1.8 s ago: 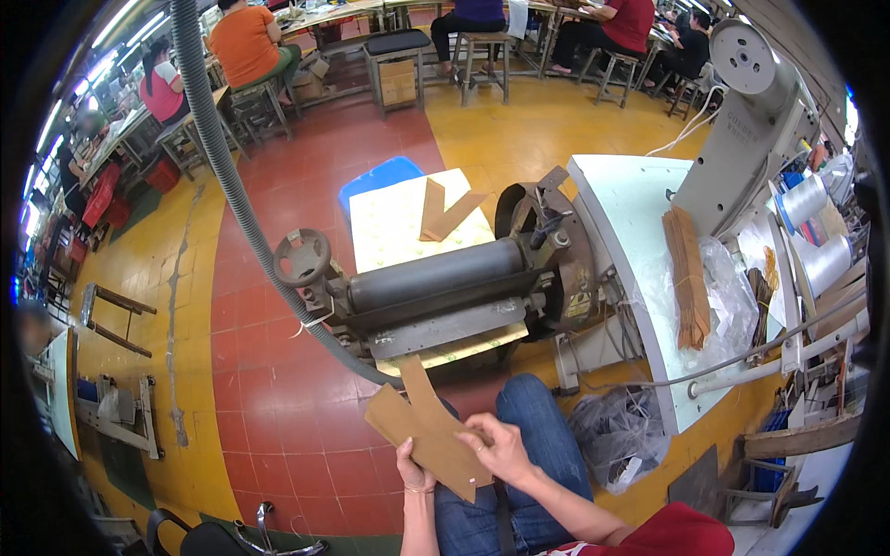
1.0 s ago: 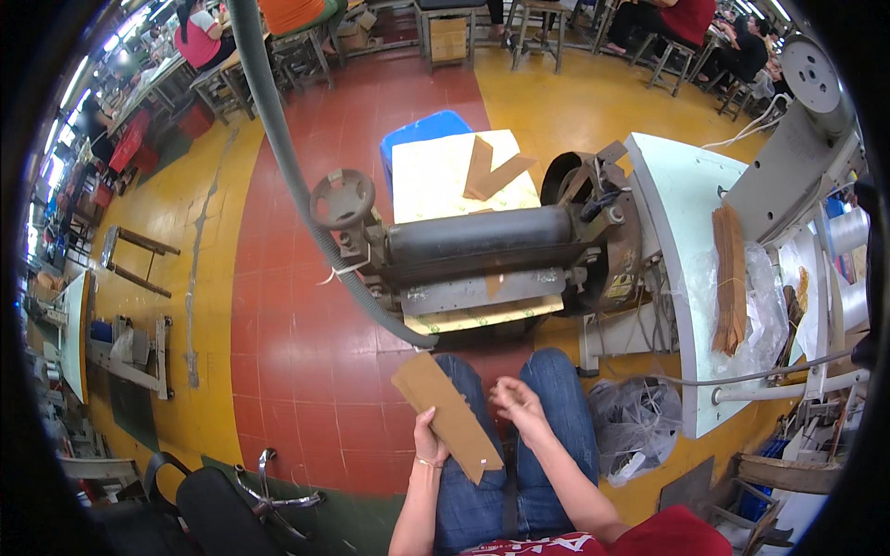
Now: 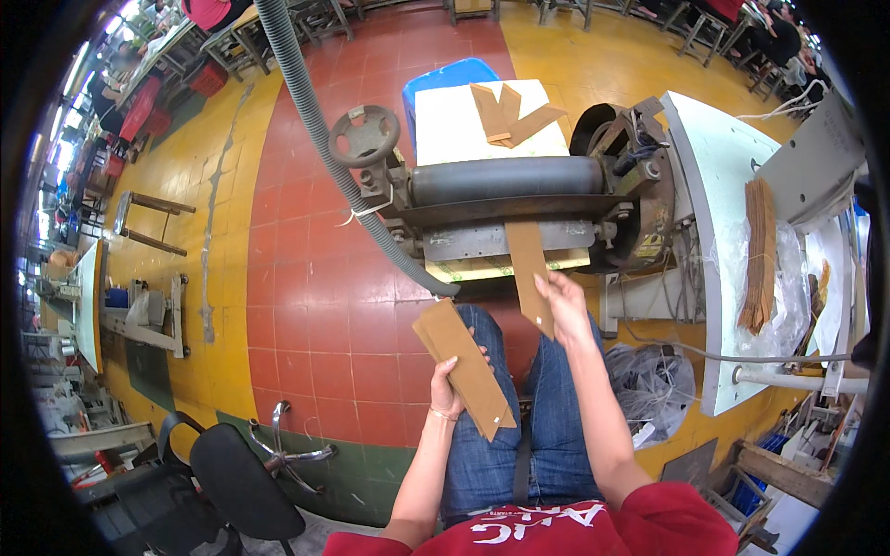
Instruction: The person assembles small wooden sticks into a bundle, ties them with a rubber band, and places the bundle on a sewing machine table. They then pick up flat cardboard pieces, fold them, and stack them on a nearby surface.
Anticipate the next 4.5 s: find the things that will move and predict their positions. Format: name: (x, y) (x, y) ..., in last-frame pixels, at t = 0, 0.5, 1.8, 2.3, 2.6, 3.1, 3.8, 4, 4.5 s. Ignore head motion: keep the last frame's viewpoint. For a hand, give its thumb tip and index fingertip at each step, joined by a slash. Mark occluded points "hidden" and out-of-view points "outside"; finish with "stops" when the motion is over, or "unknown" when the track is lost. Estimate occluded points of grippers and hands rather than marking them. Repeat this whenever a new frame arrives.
stack of brown flat strips: (463, 367) (460, 362) (469, 364) (472, 363) (481, 358) (496, 351) (486, 357) (473, 355) (467, 334)
brown flat strip: (530, 275) (507, 138) hidden hidden hidden hidden hidden hidden hidden
brown flat strip: hidden hidden (502, 157) (502, 157) (502, 157) (512, 159) (472, 133) stops
left hand: (453, 359)/(470, 331) (463, 359)/(473, 336) (454, 357)/(466, 334) (460, 356)/(470, 332) (474, 353)/(486, 337) (489, 356)/(499, 340) (481, 353)/(490, 340) (470, 355)/(478, 338) (465, 333)/(472, 306)
right hand: (536, 278)/(533, 271) (485, 403)/(502, 373) (572, 135)/(564, 133) (512, 152)/(523, 142) (515, 150)/(497, 140) (525, 168)/(512, 156) (453, 71)/(451, 47) (465, 146)/(484, 141) (523, 367)/(521, 352)

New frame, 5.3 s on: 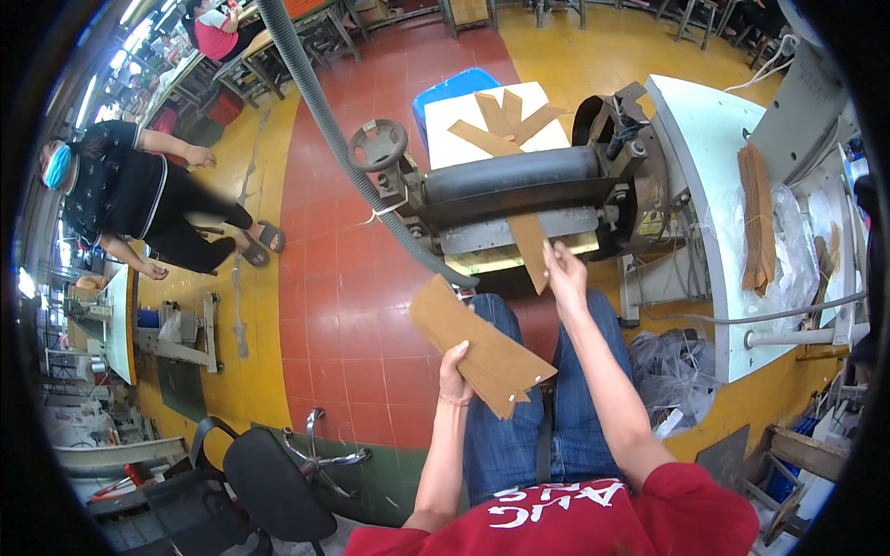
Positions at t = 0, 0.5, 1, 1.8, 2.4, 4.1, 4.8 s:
stack of brown flat strips: (478, 346) (467, 322) (478, 337) (478, 320) (475, 326) (475, 328) (482, 350)
brown flat strip: (530, 250) (506, 134) hidden hidden hidden hidden hidden
brown flat strip: hidden (530, 274) (534, 241) hidden hidden hidden hidden
brown flat strip: hidden hidden hidden (544, 265) (509, 150) hidden hidden
left hand: (463, 344)/(470, 316) (475, 322)/(477, 290) (474, 337)/(487, 304) (480, 320)/(484, 292) (470, 328)/(486, 302) (475, 322)/(478, 303) (477, 340)/(485, 312)
right hand: (544, 247)/(550, 245) (556, 307)/(554, 310) (543, 255)/(547, 251) (562, 300)/(560, 300) (529, 299)/(535, 291) (526, 334)/(530, 322) (537, 255)/(556, 249)

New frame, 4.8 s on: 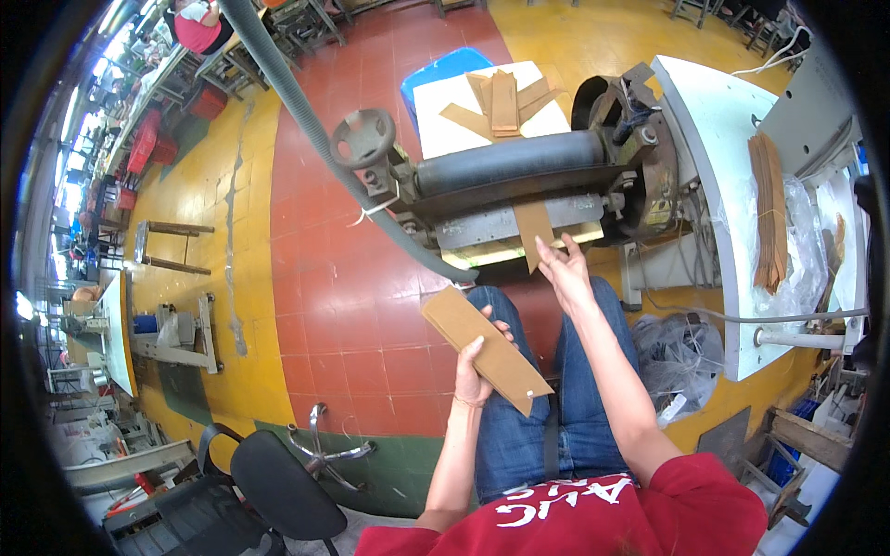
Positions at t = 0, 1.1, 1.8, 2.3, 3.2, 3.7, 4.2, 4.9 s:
brown flat strip: hidden (530, 225) (508, 84) hidden hidden hidden hidden hidden
brown flat strip: hidden hidden (539, 268) (524, 207) hidden hidden hidden hidden
brown flat strip: hidden hidden hidden hidden (518, 277) (480, 123) (480, 123) hidden
brown flat strip: hidden hidden hidden hidden hidden hidden (517, 284) (500, 126)
left hand: (480, 340)/(487, 309) (469, 341)/(490, 312) (467, 329)/(479, 306) (473, 335)/(495, 308) (455, 330)/(480, 309) (465, 331)/(493, 307) (456, 323)/(478, 305) (475, 325)/(491, 307)
right hand: (539, 246)/(558, 237) (543, 243)/(564, 236) (554, 282)/(551, 283) (548, 293)/(543, 300) (555, 296)/(554, 296) (539, 317)/(534, 315) (538, 298)/(538, 294) (531, 342)/(530, 330)

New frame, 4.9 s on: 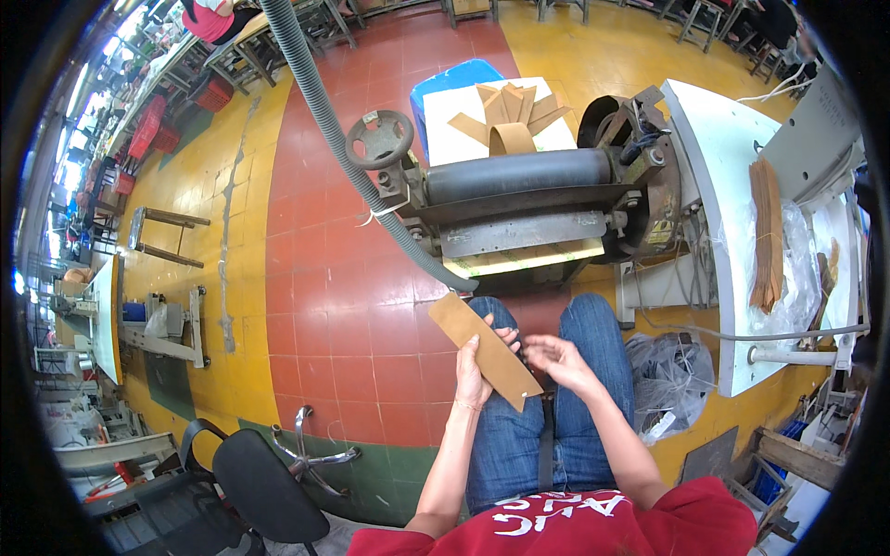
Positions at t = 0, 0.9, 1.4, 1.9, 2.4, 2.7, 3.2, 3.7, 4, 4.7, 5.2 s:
brown flat strip: hidden (540, 267) (509, 137) hidden hidden hidden hidden hidden hidden hidden hidden
brown flat strip: hidden hidden (490, 337) (541, 279) (533, 225) (533, 225) hidden hidden hidden hidden hidden
brown flat strip: hidden hidden hidden hidden hidden (485, 334) (541, 271) (505, 138) (505, 138) hidden hidden
brown flat strip: hidden hidden hidden hidden hidden hidden hidden hidden (499, 327) (540, 252) (510, 132)
left hand: (473, 334)/(490, 317) (445, 339)/(469, 319) (481, 331)/(492, 318) (461, 331)/(474, 313) (471, 335)/(495, 318) (484, 334)/(490, 320) (449, 336)/(472, 319) (472, 334)/(488, 317) (479, 333)/(478, 317) (458, 338)/(483, 316) (479, 333)/(482, 322)
right hand: (528, 354)/(527, 342) (554, 275)/(552, 278) (522, 361)/(522, 350) (559, 296)/(554, 297) (545, 285)/(550, 285) (524, 364)/(528, 360) (556, 303)/(556, 306) (525, 303)/(543, 284) (531, 355)/(533, 349) (549, 257)/(553, 251) (532, 366)/(536, 361)

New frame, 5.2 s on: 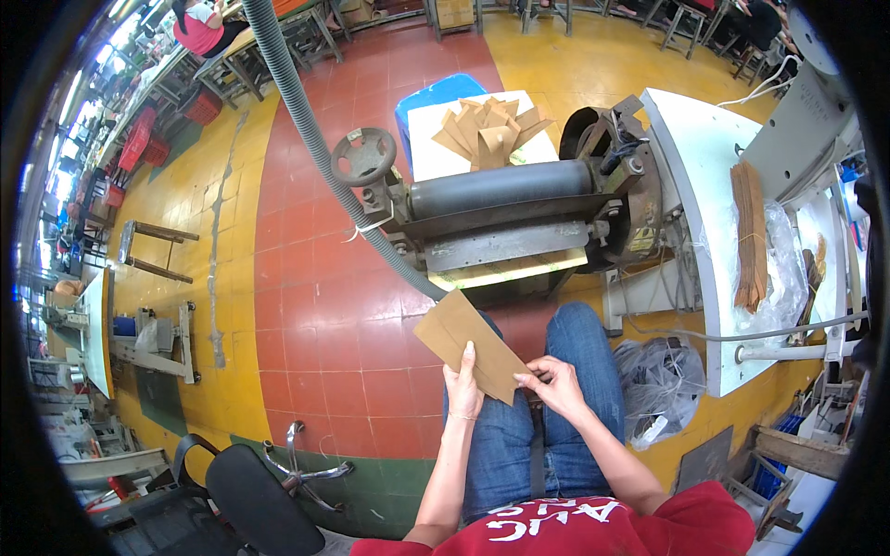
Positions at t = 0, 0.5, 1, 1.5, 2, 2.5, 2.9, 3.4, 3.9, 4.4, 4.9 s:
stack of brown flat strips: (466, 353) (457, 362) (473, 357) (459, 346) (460, 364) (467, 357) (517, 286) (524, 271) hidden hidden hidden
brown flat strip: (481, 338) (529, 284) (504, 195) (477, 113) hidden hidden hidden hidden hidden hidden hidden
brown flat strip: hidden hidden hidden hidden (528, 298) (500, 153) (500, 153) (500, 153) hidden hidden hidden
left hand: (465, 345)/(469, 333) (449, 347)/(460, 329) (455, 346)/(479, 330) (454, 342)/(452, 330) (448, 352)/(461, 337) (446, 351)/(466, 331) (486, 354)/(482, 326) (497, 368)/(497, 355) (500, 366)/(503, 357) stops
right hand: (520, 376)/(524, 371) (544, 322)/(540, 322) (522, 314)/(528, 301) (517, 365)/(517, 357) (549, 325)/(542, 325) (519, 307)/(535, 293) (530, 334)/(528, 340) (530, 292)/(526, 293) (516, 363)/(516, 351) (560, 333)/(540, 302) (549, 161)/(544, 135)

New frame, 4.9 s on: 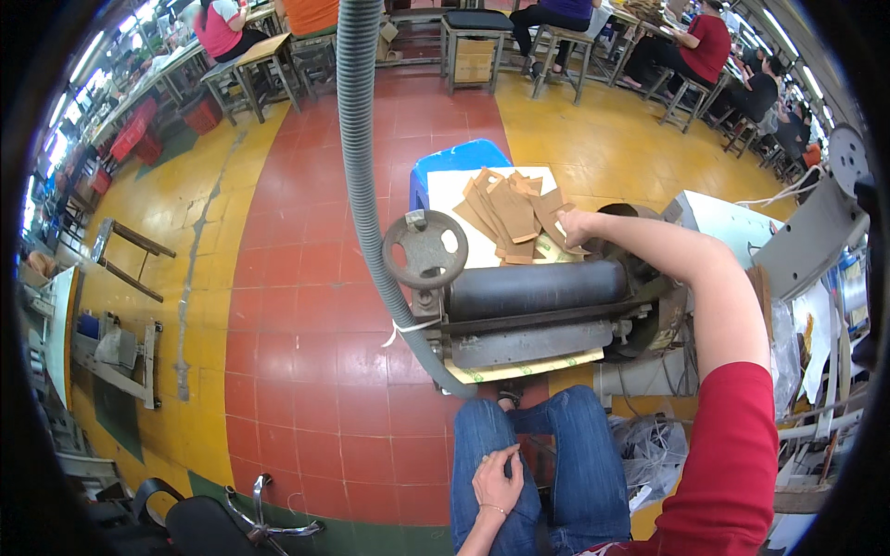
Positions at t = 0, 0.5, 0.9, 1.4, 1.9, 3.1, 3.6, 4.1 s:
loose pile of brown strips: (512, 213) (512, 213) (512, 213) (512, 217) (510, 217) (508, 214) (495, 171) (504, 218)
right hand: (568, 247)/(565, 218) (579, 256)/(563, 210) (540, 200)/(545, 197) (531, 209)/(553, 233) (508, 221)/(523, 234) (502, 220)/(542, 198) (497, 154)/(499, 160) (507, 228)/(552, 199)

